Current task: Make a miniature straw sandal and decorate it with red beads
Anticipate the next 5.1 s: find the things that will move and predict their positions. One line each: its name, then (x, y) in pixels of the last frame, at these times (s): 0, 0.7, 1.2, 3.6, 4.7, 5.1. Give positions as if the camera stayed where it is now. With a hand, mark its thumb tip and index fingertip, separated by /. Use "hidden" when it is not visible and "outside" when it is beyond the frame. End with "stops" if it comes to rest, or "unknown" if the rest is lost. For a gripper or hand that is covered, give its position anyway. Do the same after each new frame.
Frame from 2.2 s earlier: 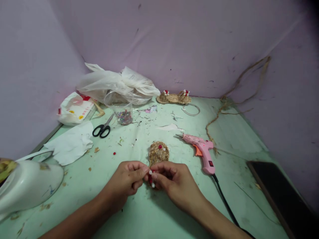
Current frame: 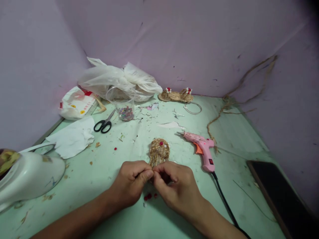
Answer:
pink hot glue gun: (202, 144) (202, 143) (213, 142) (210, 146) (184, 140) (184, 140)
white pearl bead: hidden (140, 152) hidden (145, 156) (154, 154) (157, 152)
left hand: (152, 170)/(150, 183) (141, 149)/(139, 160) (142, 150)/(142, 162) (144, 151)/(144, 163) (157, 149)/(150, 165) (152, 149)/(155, 153)
right hand: (157, 174)/(154, 180) (199, 155)/(212, 166) (203, 161)/(201, 155) (209, 162)/(202, 160) (158, 156)/(153, 156) (158, 151)/(157, 156)

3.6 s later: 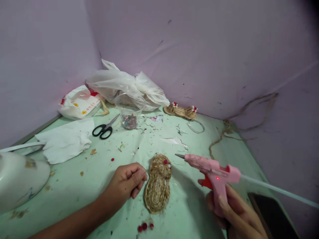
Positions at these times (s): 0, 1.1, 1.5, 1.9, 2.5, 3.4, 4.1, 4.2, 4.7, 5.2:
pink hot glue gun: (215, 173) (187, 160) stops
white pearl bead: (147, 175) (159, 176) (164, 174) (165, 176) (164, 170) (164, 163) (165, 163) (165, 163) (162, 163) (161, 164)
left hand: (148, 169)/(144, 182) (164, 170)/(153, 189) (159, 170)/(162, 175) (161, 170)/(167, 178) (157, 161)/(165, 163) (159, 163)/(161, 166) (162, 160)/(160, 165) (161, 158)/(158, 162) (162, 162)/(157, 165) (145, 161)/(142, 166)
right hand: (217, 193)/(207, 188) (164, 180)/(158, 179) (165, 173)/(163, 179) (170, 174)/(163, 179) (169, 175)/(169, 155) (171, 173)/(169, 155) (171, 174)/(169, 155) (171, 174)/(169, 155) (169, 174)/(169, 155) (197, 180)/(193, 166)

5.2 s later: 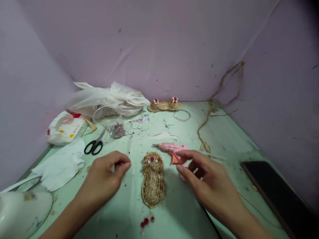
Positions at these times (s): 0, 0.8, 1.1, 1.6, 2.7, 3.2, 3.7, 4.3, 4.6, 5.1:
cluster of red beads: (147, 221) (147, 221) (147, 221) (146, 215) (117, 173) stops
white pearl bead: (142, 232) (142, 232) hidden hidden (153, 212) hidden hidden hidden (146, 200) (155, 206)
left hand: (130, 164)/(130, 169) (132, 220)/(139, 228) (142, 223)/(145, 225) (140, 222)/(142, 228) (150, 211)/(155, 220) (152, 205)/(153, 219) (148, 222)/(156, 229) (152, 216)/(150, 232) (148, 188)/(146, 205) (157, 194)/(152, 213)
right hand: (178, 167)/(173, 156) (176, 198)/(172, 195) (164, 219)/(162, 221) (150, 228)/(147, 233) (154, 211)/(158, 225) (161, 214)/(151, 210) (151, 223)/(158, 232) outside (156, 220)/(160, 226) (160, 209)/(153, 208)

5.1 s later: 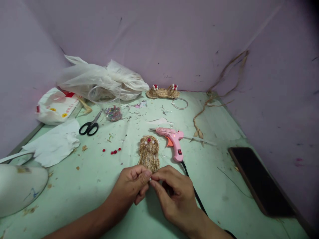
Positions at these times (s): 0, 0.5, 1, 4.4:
pink hot glue gun: (173, 137) (173, 137) (185, 129) (179, 134)
white pearl bead: (150, 179) (131, 145) (133, 144) hidden
left hand: (152, 170)/(147, 185) (131, 147)/(132, 149) (132, 142)/(133, 146) (139, 132)/(142, 136)
right hand: (155, 181)/(149, 181) (177, 144)/(182, 148) (177, 142)/(178, 139) (155, 182)/(148, 158)

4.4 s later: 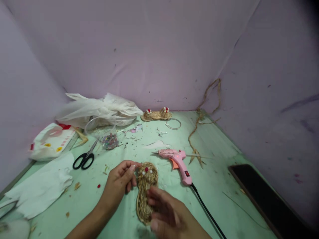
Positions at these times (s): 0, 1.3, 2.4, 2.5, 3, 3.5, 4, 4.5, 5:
miniature straw sandal: (146, 191) (154, 198) (154, 198) (152, 199) (154, 197) (153, 197) (152, 199) (152, 202) (151, 200)
white pearl bead: hidden (135, 212) (138, 206) (139, 206) hidden hidden hidden hidden hidden
left hand: (136, 163)/(139, 165) (127, 212)/(130, 224) (118, 210)/(135, 193) (120, 199)/(130, 197) (133, 203)/(132, 208) (134, 205)/(135, 209) (128, 199)/(130, 204) (132, 208)/(134, 211) (129, 209)/(139, 217)
right hand: (155, 229)/(148, 193) (143, 217)/(141, 215) (145, 217)/(143, 214) (146, 216)/(143, 213) (144, 218)/(142, 215) (144, 218)/(141, 214) (146, 218)/(145, 214) (152, 221)/(150, 213) (146, 222)/(144, 219)

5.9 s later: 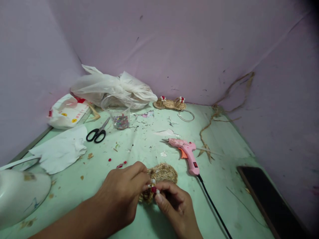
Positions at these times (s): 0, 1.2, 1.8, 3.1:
left hand: (141, 182)/(147, 190) (141, 183)/(144, 194) (142, 184)/(148, 195) (139, 189)/(140, 197)
right hand: (157, 195)/(153, 192) (156, 195)/(152, 192) (156, 195)/(152, 192) (191, 161)/(192, 164)

